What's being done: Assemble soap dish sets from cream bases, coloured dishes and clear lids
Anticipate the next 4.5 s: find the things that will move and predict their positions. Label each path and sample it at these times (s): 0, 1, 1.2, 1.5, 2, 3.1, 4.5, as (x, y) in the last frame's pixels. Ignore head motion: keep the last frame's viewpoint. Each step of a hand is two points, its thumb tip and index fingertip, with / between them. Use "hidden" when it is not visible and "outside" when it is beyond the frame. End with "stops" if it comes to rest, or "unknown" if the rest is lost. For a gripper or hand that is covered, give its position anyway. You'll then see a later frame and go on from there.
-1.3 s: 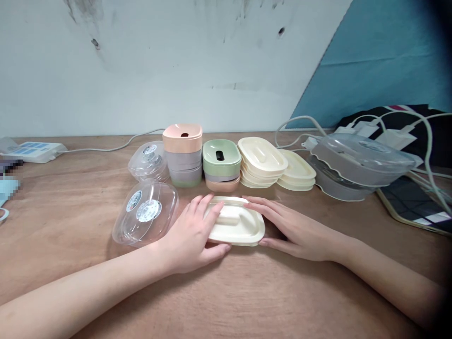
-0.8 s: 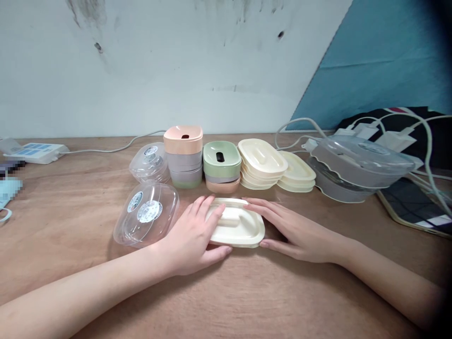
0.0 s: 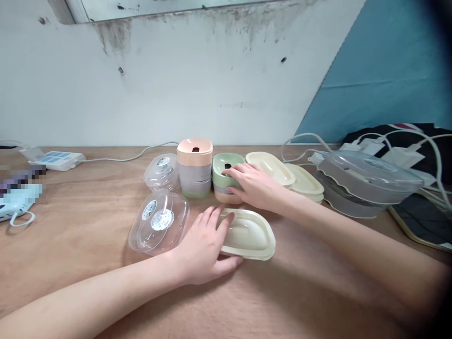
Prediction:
cream soap dish base: (244, 234) (243, 234) (244, 235) (242, 238) (237, 250) (252, 260) (249, 238)
green slotted soap dish: (226, 168) (264, 209) (269, 207) (259, 216) (254, 229) (251, 233) (251, 238)
left hand: (242, 260)/(235, 217) (238, 260)/(230, 202) (238, 262)/(230, 202) (240, 261)/(231, 202) (243, 252)/(228, 201) (244, 265)/(232, 208) (240, 272)/(243, 216)
right hand: (228, 186)/(223, 176) (274, 246)/(268, 212) (277, 246)/(273, 211) (280, 251)/(265, 220) (272, 264)/(254, 241) (274, 262)/(253, 218) (274, 269)/(249, 217)

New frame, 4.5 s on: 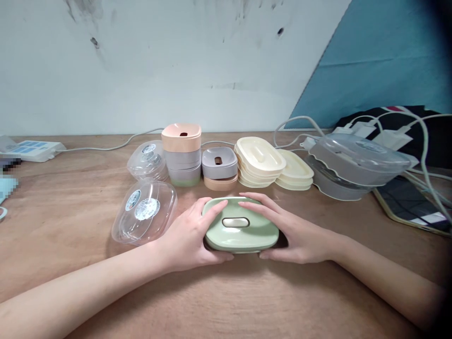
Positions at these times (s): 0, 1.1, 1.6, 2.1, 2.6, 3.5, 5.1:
green slotted soap dish: (239, 224) (239, 222) (241, 224) (245, 224) (240, 225) (240, 223) (296, 240)
clear lid with sticker: (131, 208) (135, 201) (129, 203) (228, 208) (230, 214) (238, 216) (301, 232)
left hand: (227, 257)/(232, 203) (150, 214)/(138, 185) (135, 200)/(125, 187) (220, 242)/(219, 196) (226, 247)/(224, 202) (228, 251)/(231, 206) (226, 253)/(225, 199)
right hand: (261, 253)/(237, 204) (260, 251)/(237, 206) (258, 251)/(236, 207) (258, 252)/(245, 191) (258, 253)/(246, 189) (262, 246)/(254, 201) (308, 261)/(299, 227)

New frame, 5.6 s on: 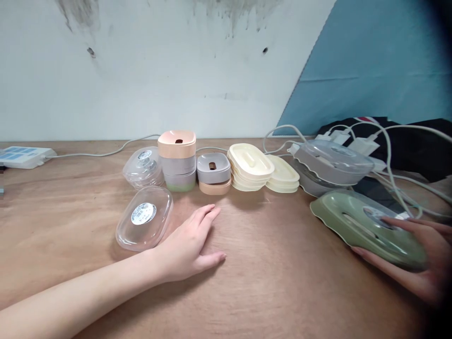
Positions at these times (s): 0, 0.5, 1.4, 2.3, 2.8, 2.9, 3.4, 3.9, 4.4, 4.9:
green slotted soap dish: (319, 232) (363, 223) stops
clear lid with sticker: (324, 223) (371, 211) stops
cream soap dish base: (283, 170) (283, 170) (283, 170) (280, 170) (280, 165) (280, 166) (290, 160) (265, 188) (226, 234) (224, 219)

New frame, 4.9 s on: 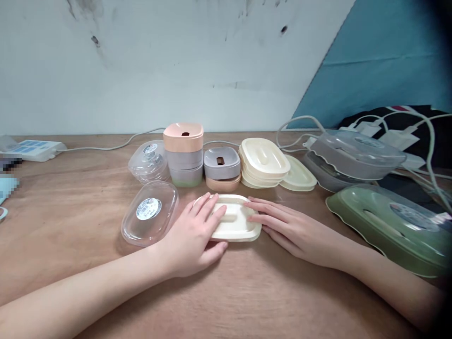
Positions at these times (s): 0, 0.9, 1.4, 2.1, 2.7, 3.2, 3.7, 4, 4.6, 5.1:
cream soap dish base: (232, 218) (236, 218) (228, 218) (235, 221) (239, 226) (231, 218) stops
grey slotted soap dish: (222, 162) (222, 162) (228, 155) (213, 183) (222, 196) (234, 218) stops
clear lid with sticker: (149, 211) (149, 211) (149, 211) (149, 211) (149, 211) (149, 211) (149, 211) (149, 211) (156, 204) (159, 205)
left hand: (224, 239)/(226, 208) (234, 226)/(230, 194) (238, 173)/(229, 164) (204, 220)/(214, 198) (211, 227)/(222, 203) (218, 245)/(235, 228) (216, 245)/(219, 202) (216, 247)/(220, 211) (163, 214)/(148, 198) (164, 223)/(158, 187)
right hand: (265, 226)/(247, 221) (265, 227)/(243, 218) (265, 227)/(244, 219) (259, 242)/(247, 199) (260, 238)/(252, 192) (259, 240)/(251, 193) (261, 241)/(252, 202) (261, 239)/(250, 201) (262, 238)/(247, 206) (262, 239)/(247, 206)

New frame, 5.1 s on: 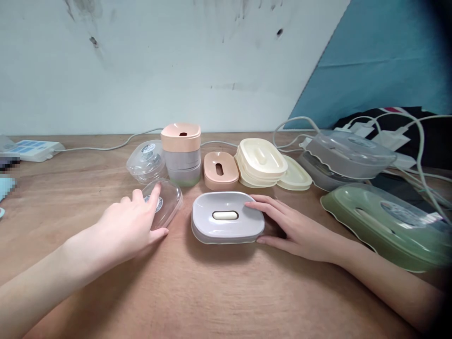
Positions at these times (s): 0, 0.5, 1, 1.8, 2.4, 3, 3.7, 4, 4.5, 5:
clear lid with sticker: (157, 204) (163, 206) (178, 193) (214, 201) (228, 215) stops
left hand: (162, 222)/(156, 186) (166, 218)/(156, 184) (183, 213)/(171, 173) (211, 235)/(201, 185) (215, 245)/(224, 212) (222, 243)/(227, 211) (220, 242)/(229, 212) (220, 242)/(229, 210) (221, 244)/(230, 213) (222, 249)/(230, 214)
right hand: (258, 237)/(243, 205) (258, 238)/(243, 206) (258, 240)/(244, 205) (258, 240)/(245, 205) (257, 240)/(249, 192) (258, 241)/(247, 192) (258, 243)/(250, 196) (258, 243)/(249, 195) (259, 242)/(249, 198) (258, 242)/(250, 200)

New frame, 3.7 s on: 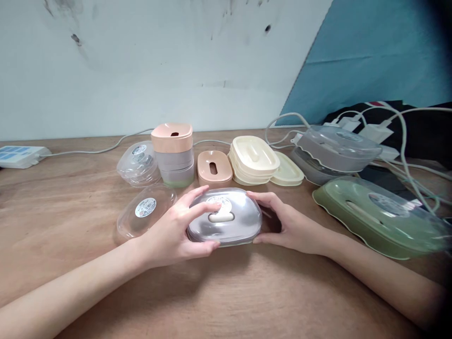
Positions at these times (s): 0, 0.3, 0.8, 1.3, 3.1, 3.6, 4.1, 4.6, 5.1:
grey slotted soap dish: (225, 218) (225, 219) (226, 219) (225, 220) hidden (403, 200) stops
clear lid with sticker: (224, 212) (224, 212) (225, 212) (223, 213) hidden (414, 181) stops
left hand: (215, 242)/(223, 212) (215, 243)/(223, 210) (216, 245)/(223, 213) (217, 250)/(223, 214) (217, 264)/(221, 223) (217, 265)/(222, 223) (211, 264)/(223, 222) (212, 255)/(220, 217) (212, 253)/(218, 214)

